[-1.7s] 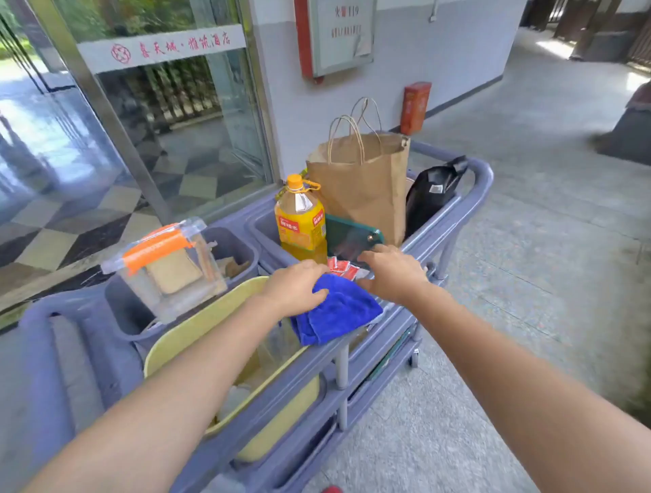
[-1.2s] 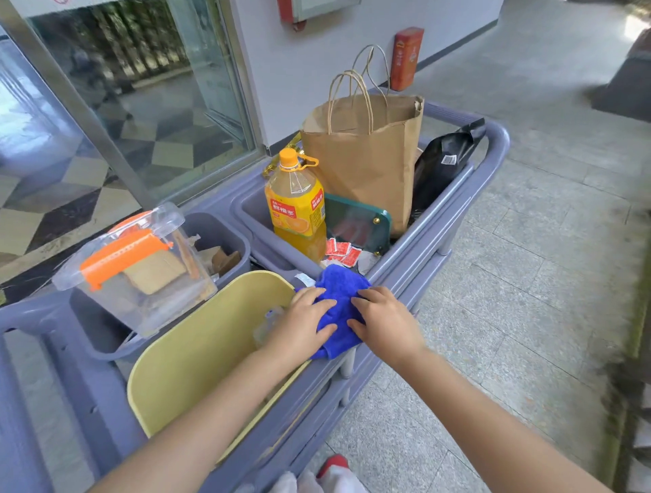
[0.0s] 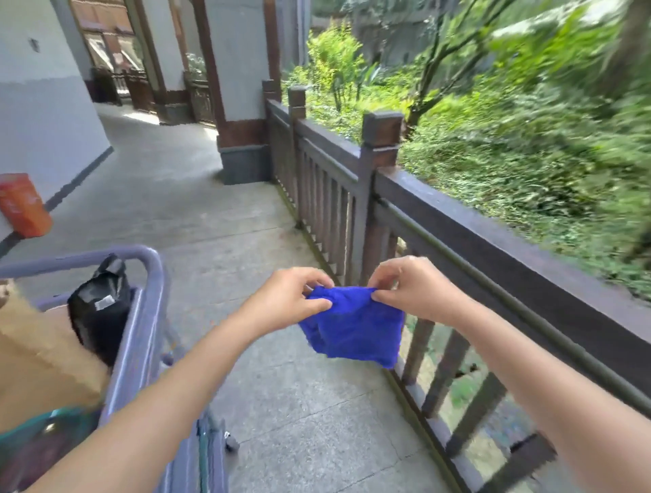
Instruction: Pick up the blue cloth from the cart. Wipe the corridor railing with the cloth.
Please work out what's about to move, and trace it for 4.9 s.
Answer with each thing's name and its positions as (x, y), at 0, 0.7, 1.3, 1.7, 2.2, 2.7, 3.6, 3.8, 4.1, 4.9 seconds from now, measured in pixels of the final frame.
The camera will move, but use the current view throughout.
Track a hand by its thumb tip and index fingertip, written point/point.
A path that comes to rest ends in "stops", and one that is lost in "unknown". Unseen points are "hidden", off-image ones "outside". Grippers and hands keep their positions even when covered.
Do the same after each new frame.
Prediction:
blue cloth: (356, 326) outside outside outside outside outside (598, 305) (556, 285) (559, 285) (486, 236)
left hand: (326, 303)/(333, 293) outside outside outside outside outside (632, 310)/(639, 297) (589, 289)/(596, 274) (600, 299)/(619, 288) (508, 243)/(522, 238)
right hand: (378, 295)/(371, 295) outside outside outside outside outside outside outside (636, 306)/outside (529, 247)/(548, 250)

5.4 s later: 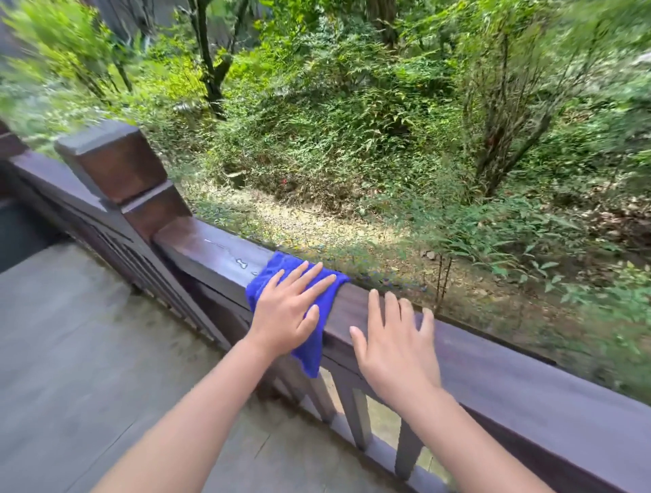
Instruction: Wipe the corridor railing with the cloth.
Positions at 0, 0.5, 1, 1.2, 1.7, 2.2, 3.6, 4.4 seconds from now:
blue cloth: (295, 307) (227, 268) (200, 256) (189, 252) (215, 261) (229, 277) (50, 272) (46, 242)
left hand: (315, 305)/(331, 278) (246, 271)/(265, 246) (215, 247)/(234, 227) (201, 238)/(210, 217) (227, 254)/(223, 230) (219, 277)/(221, 239) (7, 258)/(19, 253) (26, 225)/(38, 224)
right hand: (358, 327)/(382, 301) (294, 287)/(321, 267) (249, 267)/(272, 243) (238, 261)/(260, 237) (249, 252)/(262, 236) (222, 280)/(229, 238) (64, 240)/(54, 243) (61, 220)/(58, 223)

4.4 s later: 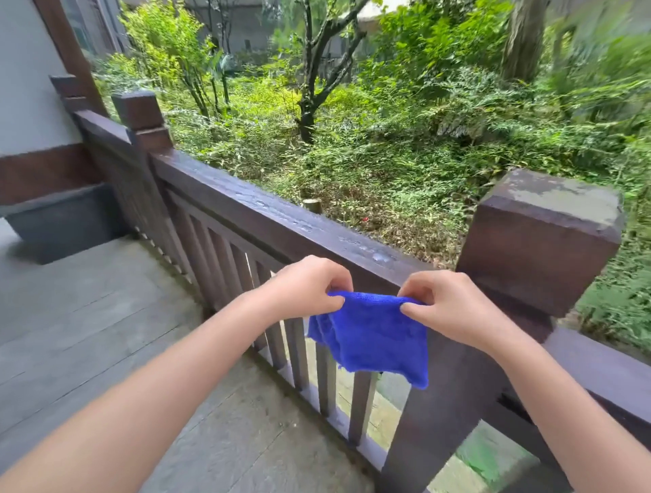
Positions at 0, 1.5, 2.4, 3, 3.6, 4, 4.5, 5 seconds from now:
blue cloth: (374, 334) (334, 245) (339, 248) (252, 203) (238, 194) (236, 197) (203, 177) (191, 173)
left hand: (338, 296)/(350, 297) (337, 235)/(355, 224) (359, 251)/(374, 235) (271, 202)/(281, 193) (251, 198)/(265, 187) (256, 195)/(263, 182) (213, 176)/(225, 168) (193, 178)/(208, 172)
right hand: (407, 305)/(401, 308) (347, 238)/(369, 225) (377, 251)/(404, 243) (301, 216)/(325, 211) (276, 206)/(299, 200) (260, 197)/(279, 191) (225, 179)/(248, 178) (216, 174)/(235, 175)

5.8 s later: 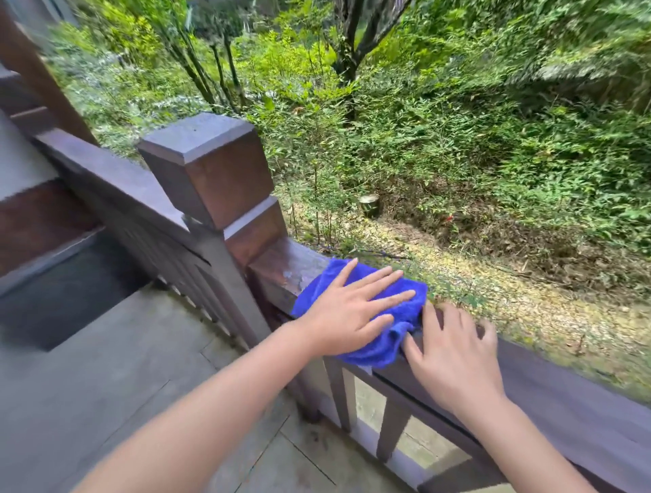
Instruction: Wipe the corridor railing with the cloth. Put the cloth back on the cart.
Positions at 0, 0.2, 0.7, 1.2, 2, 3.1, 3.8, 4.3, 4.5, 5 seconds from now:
blue cloth: (361, 311) (322, 289) (300, 279) (330, 301) (320, 337) outside hidden hidden hidden hidden
left hand: (389, 313)/(410, 288) (342, 276)/(357, 253) (319, 267)/(310, 241) (326, 316)/(324, 260) (293, 352)/(318, 320) outside unknown
right hand: (404, 331)/(424, 302) (397, 324)/(421, 289) (359, 309)/(381, 273) (343, 300)/(335, 256) (341, 350)/(335, 331) outside unknown

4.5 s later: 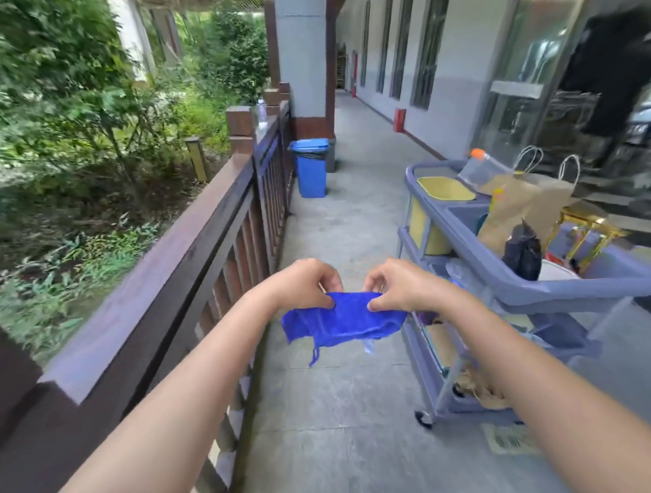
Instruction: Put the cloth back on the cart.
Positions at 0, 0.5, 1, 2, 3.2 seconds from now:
blue cloth: (344, 319) (356, 222) (345, 186) (429, 169) (445, 199)
left hand: (329, 302)/(338, 298) (346, 213)/(351, 210) (339, 178)/(343, 178) (428, 163)/(433, 164) (450, 195)/(453, 197)
right hand: (373, 303)/(365, 300) (372, 213)/(369, 213) (358, 180)/(355, 180) (439, 167)/(439, 167) (447, 201)/(449, 199)

